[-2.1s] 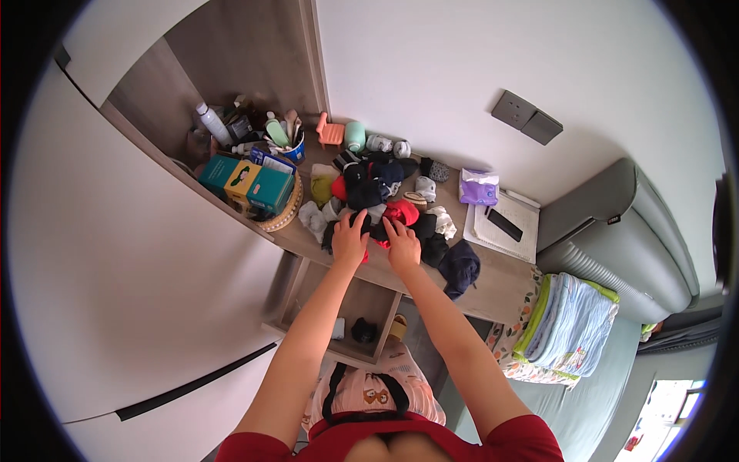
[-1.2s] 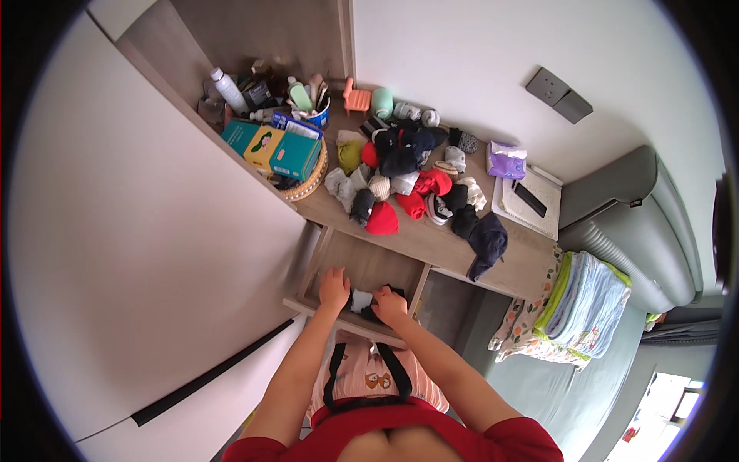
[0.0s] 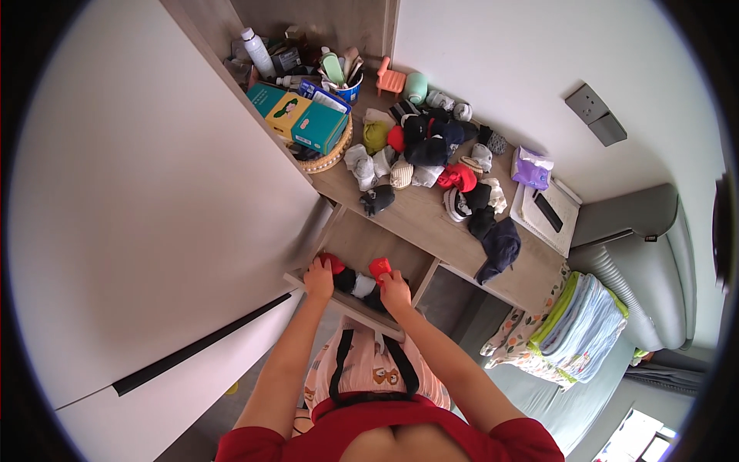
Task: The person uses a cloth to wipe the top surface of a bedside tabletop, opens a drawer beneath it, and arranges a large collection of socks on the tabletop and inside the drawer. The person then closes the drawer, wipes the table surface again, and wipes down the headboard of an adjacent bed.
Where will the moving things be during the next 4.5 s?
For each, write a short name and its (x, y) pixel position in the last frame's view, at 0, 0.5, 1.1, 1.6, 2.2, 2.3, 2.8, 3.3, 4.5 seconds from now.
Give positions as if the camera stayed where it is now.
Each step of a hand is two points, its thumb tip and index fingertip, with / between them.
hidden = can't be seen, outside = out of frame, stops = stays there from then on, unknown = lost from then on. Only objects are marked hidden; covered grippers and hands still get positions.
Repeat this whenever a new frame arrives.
dark gray rolled socks: (376, 200) (376, 200) (391, 259) (336, 245) stops
black and white rolled socks: (456, 204) (456, 204) (458, 203) (368, 259) (361, 257) stops
light gray rolled socks: (365, 174) (365, 174) (365, 174) (365, 174) (365, 174) (366, 174) (380, 251) (396, 259) (396, 259)
red rolled socks: (455, 177) (455, 177) (455, 177) (455, 177) (455, 177) (470, 214) (405, 266) (415, 260) (415, 260)
gray rolled socks: (426, 176) (426, 176) (426, 176) (426, 176) (426, 176) (426, 176) (426, 176) (426, 176) (400, 243)
black rolled socks: (477, 196) (477, 196) (477, 196) (477, 196) (477, 196) (477, 196) (477, 196) (477, 196) (424, 262)
left hand: (331, 273)/(327, 256) (361, 234)/(361, 220) (384, 271)/(387, 256) (339, 269)/(338, 256) (367, 198)/(359, 180) (371, 182)/(363, 163) (380, 266)/(379, 247) (375, 270)/(376, 262) (398, 252)/(394, 239)
right hand: (383, 286)/(380, 280) (392, 270)/(390, 269) (455, 220)/(466, 204) (363, 270)/(368, 261) (447, 237)/(462, 215) (457, 230)/(469, 208) (393, 285)/(394, 269) (406, 279)/(406, 277) (410, 278)/(431, 265)

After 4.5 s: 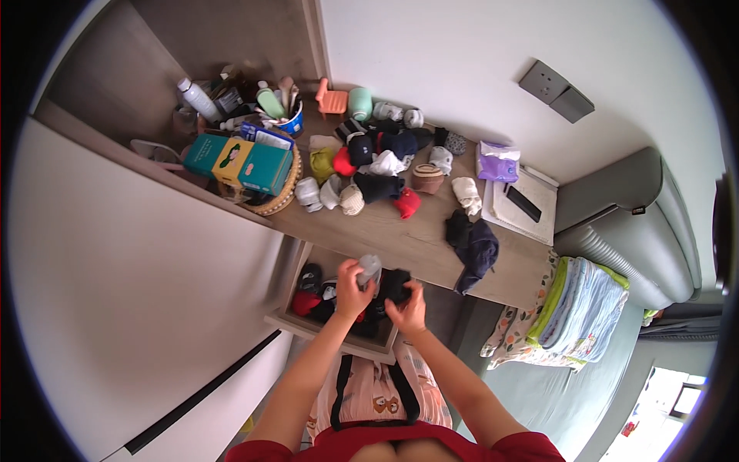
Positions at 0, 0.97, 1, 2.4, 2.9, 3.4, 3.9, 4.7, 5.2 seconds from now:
black rolled socks: (395, 285) (348, 284) (348, 284) hidden hidden hidden hidden hidden hidden
cream ribbed socks: (351, 200) (351, 200) (353, 200) hidden hidden (316, 257) stops
navy rolled socks: (378, 186) (378, 186) (371, 189) (348, 277) (348, 277) hidden hidden hidden hidden
gray and white rolled socks: (331, 192) (331, 192) (331, 192) (331, 192) (330, 202) (368, 271) (360, 269) hidden hidden
white rolled socks: (389, 164) (389, 164) (389, 164) (389, 164) (388, 212) (386, 285) (371, 274) hidden hidden
white socks with dark stripes: hidden hidden hidden (368, 174) (368, 174) (368, 174) (368, 174) (375, 184) (372, 318)
red socks with gold mark: (406, 202) (406, 202) (406, 202) (406, 202) (406, 202) (406, 202) (406, 202) (409, 234) (384, 290)
left hand: (369, 278)/(361, 267) (350, 216)/(352, 204) (353, 210)/(357, 199) (324, 238)/(322, 228) (332, 222)/(334, 207) (367, 296)/(371, 279) (347, 300)/(352, 282) (370, 206)/(374, 188) (369, 335)/(373, 323)
right hand: (387, 301)/(405, 285) (388, 213)/(390, 189) (392, 206)/(392, 181) (360, 256)/(359, 240) (383, 232)/(389, 214) (383, 305)/(388, 289) (365, 300)/(366, 287) (406, 254)/(407, 236) (385, 303)/(392, 288)

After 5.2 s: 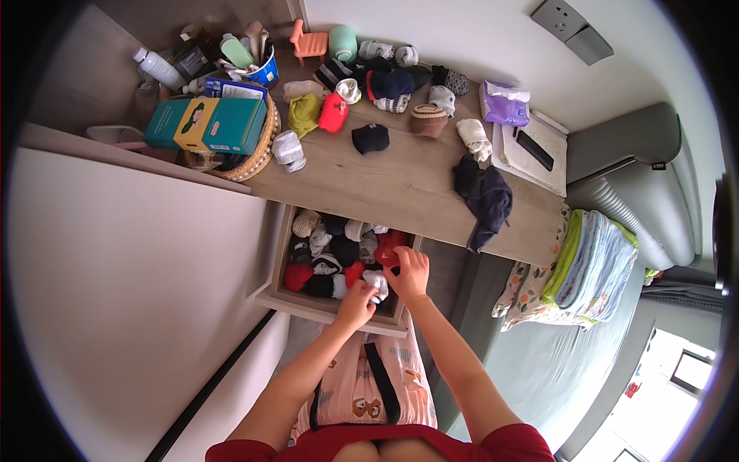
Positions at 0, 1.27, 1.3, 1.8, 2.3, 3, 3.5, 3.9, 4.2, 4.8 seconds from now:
black socks with white logo: (371, 139) (371, 140) (373, 141) (329, 249) (326, 249) (320, 252) stops
off-white socks: (473, 139) (466, 135) (467, 137) (377, 253) (364, 246) (369, 254) stops
pale gray rolled socks: (289, 151) (289, 151) (289, 151) (289, 151) (289, 151) (300, 174) (301, 224) stops
coral red rolled socks: (333, 113) (333, 113) (333, 113) (333, 113) (333, 113) (336, 121) (342, 242) (345, 234) (347, 240) (347, 240)
olive green socks: (304, 114) (304, 114) (304, 114) (304, 114) (304, 114) (304, 114) (304, 114) (304, 114) (304, 114) (307, 166)
small white rolled socks: (348, 90) (348, 90) (348, 90) (348, 90) (348, 90) (348, 90) (348, 90) (348, 90) (348, 90) (338, 143)
left hand: (373, 304)/(376, 291) (367, 158)/(377, 137) (366, 158)/(375, 137) (336, 252)/(331, 243) (318, 248)/(320, 240) (308, 192)/(307, 176) (319, 255)/(315, 230) (315, 252)/(320, 240) (307, 162)/(309, 141) (311, 185)/(313, 168)
right hand: (388, 268)/(395, 250) (466, 151)/(472, 133) (466, 152)/(470, 135) (376, 278)/(376, 257) (364, 247)/(360, 235) (339, 145)/(336, 141) (345, 267)/(338, 256) (342, 250)/(338, 239) (347, 188)/(340, 165) (343, 156)/(344, 139)

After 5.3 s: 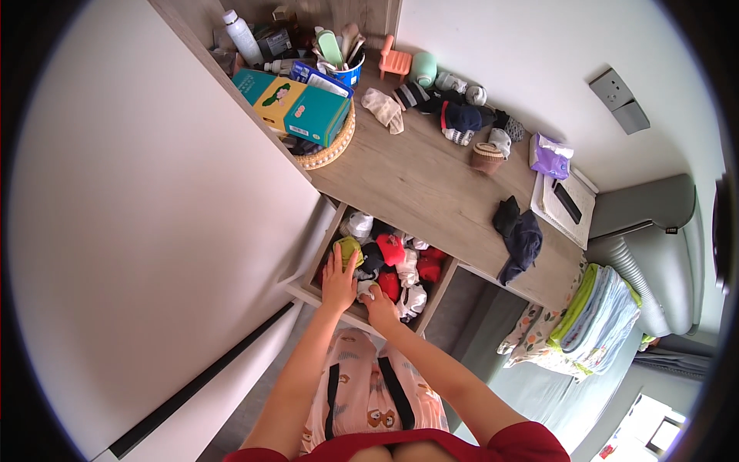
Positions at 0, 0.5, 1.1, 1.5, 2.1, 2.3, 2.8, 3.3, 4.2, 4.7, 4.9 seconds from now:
gray folded socks: (450, 83) (450, 83) (450, 83) (449, 96) (452, 114) (449, 135) (363, 241) (385, 280) (390, 285) stops
gray and white rolled socks: (476, 95) (476, 95) (476, 95) (466, 106) (468, 151) (482, 171) (405, 267) (418, 253) (424, 259) hidden hidden
navy socks with red trim: (461, 118) (461, 118) (461, 118) (461, 118) (461, 118) (461, 118) (461, 118) (461, 118) (421, 214) (380, 235) (372, 233)
white and gray striped socks: (457, 136) (457, 136) (457, 136) (457, 136) (457, 136) (457, 136) (457, 136) (457, 136) (468, 214) (434, 263) (422, 272)
left hand: (356, 278)/(358, 252) (358, 244)/(359, 226) (461, 106)/(463, 87) (447, 110)/(447, 101) (448, 135)/(458, 116) (447, 156)/(455, 137) (368, 255)/(364, 243) (388, 295)/(386, 281) (418, 233)/(425, 224) (381, 251)/(387, 235) (369, 258)/(375, 242)
right hand: (369, 306)/(361, 298) (388, 269)/(383, 264) (479, 124)/(482, 105) (461, 114)/(469, 102) (461, 166)/(474, 150) (472, 182)/(489, 169) (406, 275)/(415, 265) (406, 274)/(413, 257) (457, 229)/(475, 210) (422, 290)/(423, 270) (415, 295)/(417, 278)

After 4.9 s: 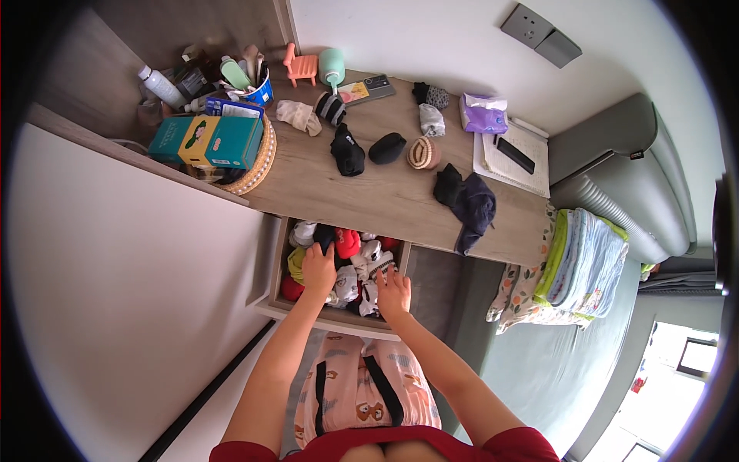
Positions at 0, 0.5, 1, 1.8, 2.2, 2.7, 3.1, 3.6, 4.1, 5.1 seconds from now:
plain dark rolled socks: (387, 148) (387, 148) (393, 145) (305, 283) (299, 284) (295, 277) (293, 279) (291, 281) stops
brown and cream rolled socks: (424, 152) (424, 152) (420, 152) (327, 281) stops
black and gray striped socks: (330, 109) (330, 109) (330, 109) (330, 109) (330, 109) (330, 109) (330, 109) (345, 133) (328, 224) (345, 268)
black patterned socks: (431, 95) (431, 95) (431, 95) (431, 95) (431, 95) (431, 95) (431, 95) (423, 109) (395, 231) (389, 243)
light gray folded socks: (432, 120) (432, 120) (432, 120) (432, 120) (432, 120) (432, 120) (432, 120) (428, 134) (399, 258) hidden
left hand: (328, 262)/(331, 245) (351, 229)/(354, 215) (392, 168)/(401, 142) (310, 290)/(299, 277) (299, 293)/(296, 278) (291, 278)/(288, 271) (339, 157)/(332, 136) (351, 152)/(352, 129) (338, 238)/(331, 218) (348, 279)/(348, 260)
right hand: (383, 287)/(380, 270) (413, 225)/(415, 207) (421, 170)/(420, 143) (335, 293)/(326, 272) (325, 293)/(324, 277) (335, 274)/(334, 265) (411, 163)/(416, 142) (422, 134)/(424, 111) (393, 260)/(403, 236) (372, 268)/(390, 240)

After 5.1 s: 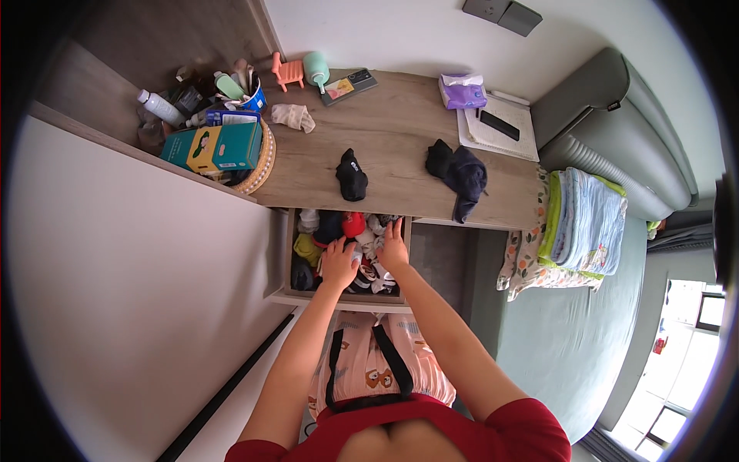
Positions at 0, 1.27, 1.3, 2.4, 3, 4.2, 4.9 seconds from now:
wooden drawer: (346, 256) (346, 256) (346, 256) (346, 256) (346, 256) (346, 256) (357, 214)
light gray folded socks: hidden (340, 234) (341, 235) (354, 229) (354, 229) (354, 229) hidden
beige socks: (292, 117) (292, 117) (292, 117) (292, 117) (305, 179) (321, 227) hidden
black socks with white lettering: (351, 177) (351, 177) (351, 177) (348, 173) (349, 175) (371, 253) hidden
left hand: (356, 261)/(353, 243) (332, 230)/(328, 214) (330, 231)/(326, 215) (313, 150)/(309, 133) (312, 198)/(304, 197) (340, 295)/(340, 275) (335, 216)/(329, 183)
right hand: (377, 249)/(390, 220) (346, 247)/(352, 234) (345, 250)/(350, 236) (352, 194)/(348, 177) (358, 192)/(353, 179) (378, 252)/(377, 248) (392, 227)/(402, 206)

